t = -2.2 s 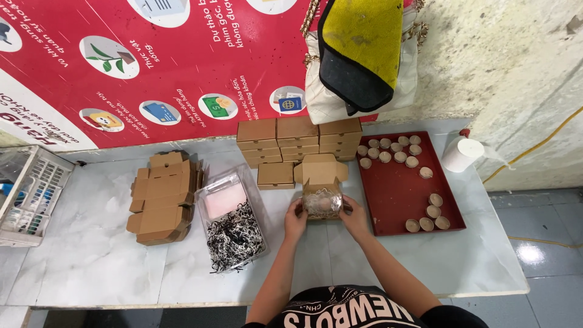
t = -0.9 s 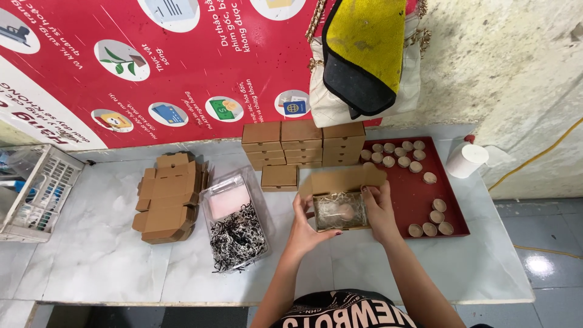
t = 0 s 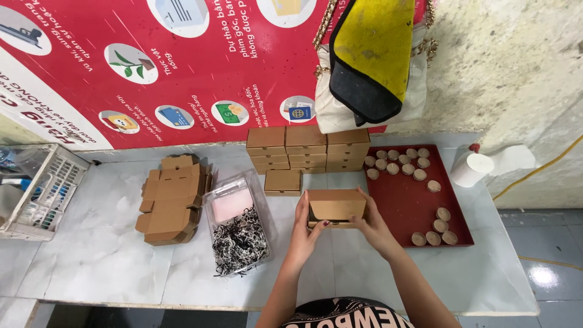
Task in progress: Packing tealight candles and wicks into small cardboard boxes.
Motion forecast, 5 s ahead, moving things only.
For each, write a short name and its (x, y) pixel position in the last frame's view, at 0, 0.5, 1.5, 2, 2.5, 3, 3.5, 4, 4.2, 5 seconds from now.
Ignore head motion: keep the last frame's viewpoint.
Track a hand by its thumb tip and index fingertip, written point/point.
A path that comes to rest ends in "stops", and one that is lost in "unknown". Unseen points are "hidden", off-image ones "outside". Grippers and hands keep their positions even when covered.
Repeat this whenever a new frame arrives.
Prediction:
filled small cardboard box: (335, 209) (321, 213) (271, 180) (268, 180) (268, 179) stops
foldable cardboard box blank: (171, 200) (171, 200) (171, 200) (171, 200) (171, 200) (167, 198) (172, 198) (160, 195) (146, 188) (304, 235)
left hand: (327, 221)/(304, 191) (302, 218)/(293, 198) (257, 188)/(251, 184) (254, 188)/(251, 183) (259, 188)/(244, 181) (177, 222)/(172, 216) (186, 223)/(180, 222) (149, 217)/(153, 221) (129, 225)/(132, 223) (225, 233)/(230, 221)
right hand: (356, 211)/(360, 188) (328, 231)/(329, 204) (279, 195)/(277, 172) (277, 192)/(276, 172) (274, 197)/(276, 171) (230, 241)/(215, 228) (227, 248)/(222, 226) (225, 252)/(216, 225) (226, 243)/(219, 219) (324, 211)/(312, 205)

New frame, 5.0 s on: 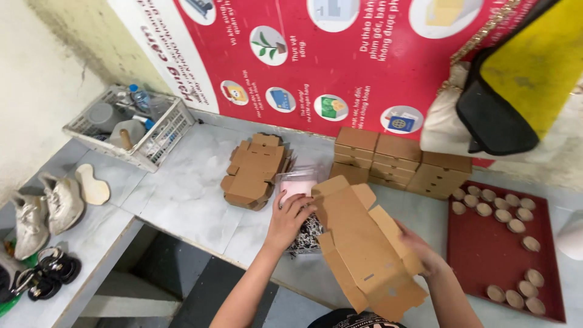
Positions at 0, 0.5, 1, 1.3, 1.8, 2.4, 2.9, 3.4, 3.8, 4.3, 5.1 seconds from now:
foldable cardboard box blank: (366, 246) (399, 244) (423, 256) (418, 250) (419, 253) (418, 243) (418, 238) (422, 232) (422, 229) (421, 237) (409, 246)
left hand: (306, 216)/(313, 207) (357, 239)/(361, 227) (403, 284)/(402, 228) (400, 267)/(390, 218) (400, 260)/(391, 222) (403, 272)/(391, 219) (400, 241)/(393, 213) (391, 249)/(386, 220) (388, 246)/(389, 221) (393, 233)/(395, 226) (384, 229)/(389, 231)
right hand: (402, 230)/(387, 220) (431, 249)/(430, 233) (447, 258)/(450, 238) (449, 266)/(450, 237) (437, 265)/(445, 240) (448, 256)/(445, 239) (452, 254)/(442, 235) (434, 264)/(447, 240) (434, 263)/(452, 234) (442, 248)/(429, 243) (439, 245)/(427, 240)

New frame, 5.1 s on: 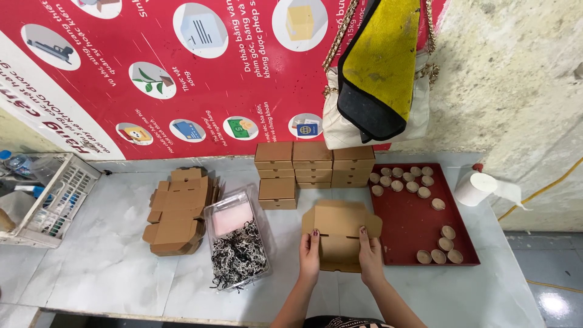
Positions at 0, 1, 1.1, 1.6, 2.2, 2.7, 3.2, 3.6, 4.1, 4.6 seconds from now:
foldable cardboard box blank: (340, 239) (332, 208) stops
clear plastic tub of shredded paper: (238, 237) (238, 237) (238, 237) (233, 237) (242, 236) (255, 232) (259, 232) (263, 237) (256, 238) (256, 238)
left hand: (314, 230)/(321, 230) (292, 244)/(288, 232) (271, 251)/(267, 239) (256, 259)/(254, 254) (284, 252)/(277, 250) (304, 236)/(289, 234) (303, 227)/(288, 221) (254, 250)/(255, 239) (268, 262)/(266, 253) (267, 265)/(264, 255)
right hand: (364, 229)/(355, 228) (345, 215)/(352, 203) (342, 214)/(352, 200) (336, 240)/(339, 223) (339, 240)/(344, 220) (338, 242)/(342, 221) (337, 243)/(343, 222) (292, 265)/(285, 247) (292, 260)/(279, 251) (292, 255)/(282, 252)

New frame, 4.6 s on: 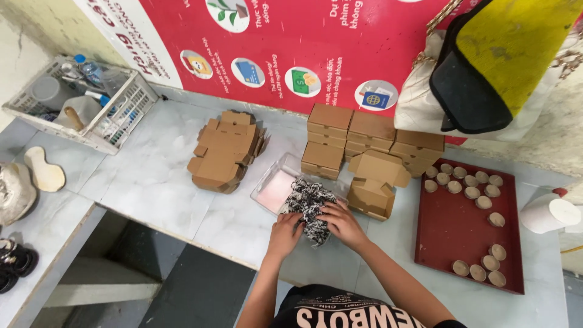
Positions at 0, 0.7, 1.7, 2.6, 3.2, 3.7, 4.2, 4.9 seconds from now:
left hand: (302, 226)/(301, 215) (314, 214)/(308, 200) (316, 219)/(312, 204) (304, 215)/(310, 202) (315, 216)/(311, 204) (304, 210)/(308, 200) (305, 210)/(304, 198) (314, 216)/(315, 201)
right hand: (327, 224)/(318, 218) (320, 244)/(316, 235) (321, 212)/(320, 207) (314, 243)/(310, 232) (334, 214)/(334, 207) (336, 216)/(330, 207) (323, 227)/(321, 207) (321, 213)/(322, 205)

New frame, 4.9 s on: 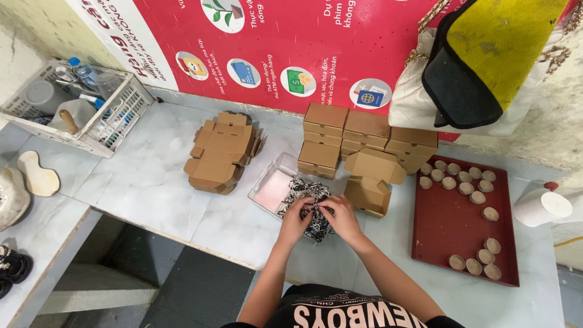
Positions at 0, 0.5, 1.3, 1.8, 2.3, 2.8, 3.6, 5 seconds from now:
left hand: (312, 213)/(312, 198) (318, 215)/(318, 200) (302, 201)/(301, 195) (314, 204)/(309, 200) (314, 209)/(309, 200) (315, 210)/(310, 201) (305, 206)/(302, 195) (317, 217)/(310, 195)
right hand: (319, 210)/(319, 202) (325, 214)/(323, 208) (325, 224)/(329, 215) (329, 220)/(325, 211) (330, 220)/(324, 212) (331, 222)/(325, 214) (334, 215)/(329, 206) (322, 209)/(321, 200)

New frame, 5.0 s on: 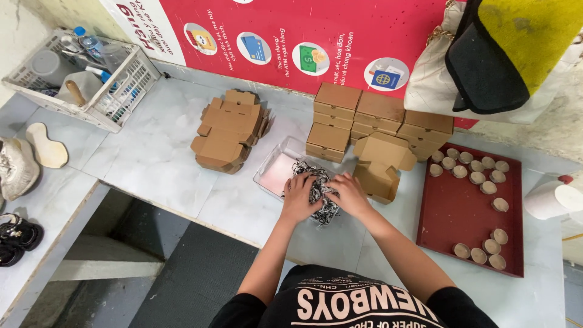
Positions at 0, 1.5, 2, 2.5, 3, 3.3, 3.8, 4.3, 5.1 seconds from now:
tuft of shredded paper: hidden (390, 164) (375, 181) (378, 181) (378, 181) (378, 181) (378, 181) hidden hidden
tuft of shredded paper: hidden hidden hidden hidden (324, 187) (337, 179) (379, 174) (370, 177) (367, 178)
left hand: (321, 202)/(316, 179) (314, 184)/(311, 180) (326, 200)/(312, 175) (311, 182)/(305, 176) (320, 195)/(318, 182) (314, 197)/(313, 184) (312, 195)/(308, 181) (309, 188)/(302, 179) (304, 185)/(292, 169)
right hand: (326, 195)/(326, 185) (402, 168)/(402, 167) (392, 186)/(379, 177) (322, 198)/(323, 189) (329, 188)/(329, 184) (356, 174)/(356, 176) (400, 166)/(402, 167) (381, 185)/(380, 181) (347, 195)/(343, 188)

